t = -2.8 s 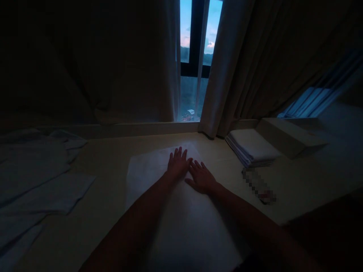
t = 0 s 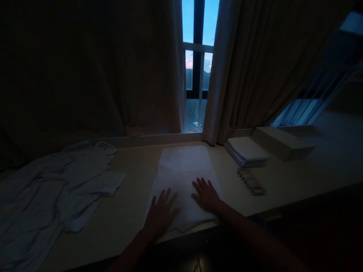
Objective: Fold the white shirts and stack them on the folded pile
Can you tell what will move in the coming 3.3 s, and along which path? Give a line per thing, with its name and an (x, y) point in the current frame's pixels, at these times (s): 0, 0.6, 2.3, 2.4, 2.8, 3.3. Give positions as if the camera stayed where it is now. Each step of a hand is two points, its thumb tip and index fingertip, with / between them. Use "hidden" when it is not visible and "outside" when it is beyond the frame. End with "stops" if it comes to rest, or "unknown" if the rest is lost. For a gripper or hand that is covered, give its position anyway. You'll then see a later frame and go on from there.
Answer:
left hand: (177, 210)/(178, 194) (170, 237)/(186, 224) (101, 201)/(104, 195) (118, 195)/(120, 190) (163, 193)/(161, 182) (138, 225)/(140, 208)
right hand: (194, 195)/(194, 183) (221, 227)/(209, 214) (212, 180)/(209, 171) unknown

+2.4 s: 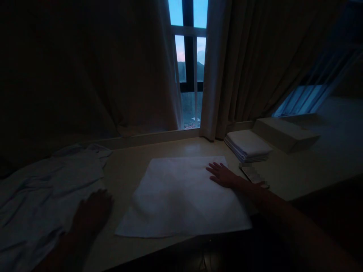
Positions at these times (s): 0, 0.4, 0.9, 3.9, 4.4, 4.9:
white shirt: (184, 194) (184, 194) (184, 194) (177, 216) (179, 210) (174, 158)
left hand: (110, 202)/(113, 195) (159, 196)/(157, 183) (134, 232)/(136, 214) unknown

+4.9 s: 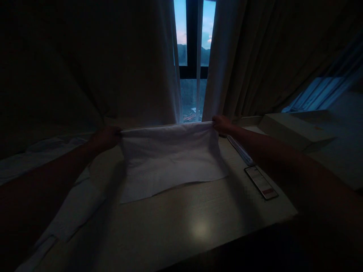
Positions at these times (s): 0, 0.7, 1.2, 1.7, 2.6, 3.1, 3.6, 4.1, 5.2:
white shirt: (171, 159) (180, 208) (183, 220) (179, 208) stops
left hand: (123, 135)/(121, 136) outside/(118, 263) outside unknown
right hand: (215, 126)/(213, 124) (253, 225)/(243, 222) (265, 236)/(256, 229) (220, 199)/(224, 182) (214, 185)/(215, 174) (214, 185)/(214, 176) (214, 185)/(214, 176) (214, 186)/(214, 177) (192, 193)/(189, 183)

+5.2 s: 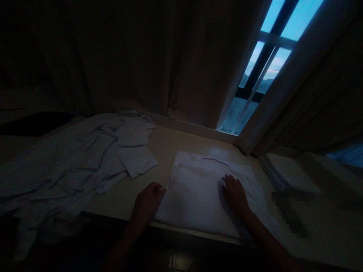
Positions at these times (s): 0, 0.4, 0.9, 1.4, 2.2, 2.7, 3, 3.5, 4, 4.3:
left hand: (164, 189)/(161, 189) (164, 202)/(162, 193) (165, 200)/(166, 201) (166, 198)/(167, 200) (169, 192)/(170, 190) (164, 191)/(164, 191) (170, 184)/(170, 180) (177, 177)/(173, 181) (165, 179)/(163, 178) (169, 195)/(163, 195)
right hand: (224, 187)/(222, 179) (177, 175)/(172, 173) (174, 175)/(173, 174) (175, 175)/(173, 173) (181, 184)/(180, 177) (174, 184)/(175, 176) (182, 177)/(181, 171) (225, 181)/(223, 178) (226, 183)/(225, 178) (226, 183)/(224, 179)

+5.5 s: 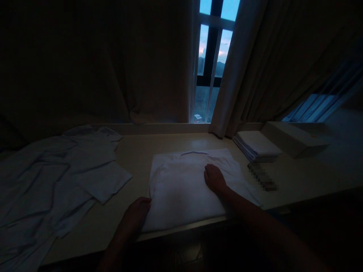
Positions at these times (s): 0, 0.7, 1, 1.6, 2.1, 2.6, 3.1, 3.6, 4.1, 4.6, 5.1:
left hand: (149, 202)/(151, 201) (170, 192)/(165, 179) (171, 197)/(168, 182) (164, 194)/(162, 183) (159, 188)/(156, 178) stops
right hand: (207, 172)/(205, 169) (206, 172)/(205, 169) (207, 171)/(206, 169) (238, 164)/(240, 161) (233, 161)/(232, 164) unknown

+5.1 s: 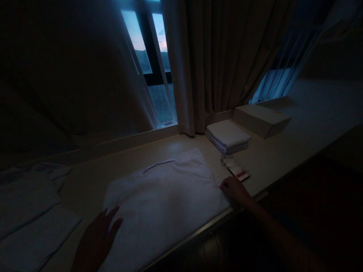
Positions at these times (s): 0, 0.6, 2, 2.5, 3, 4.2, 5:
right hand: (223, 185)/(222, 188) (193, 192)/(197, 177) (148, 178)/(150, 170) (150, 177)/(154, 170) (154, 176)/(156, 169) unknown

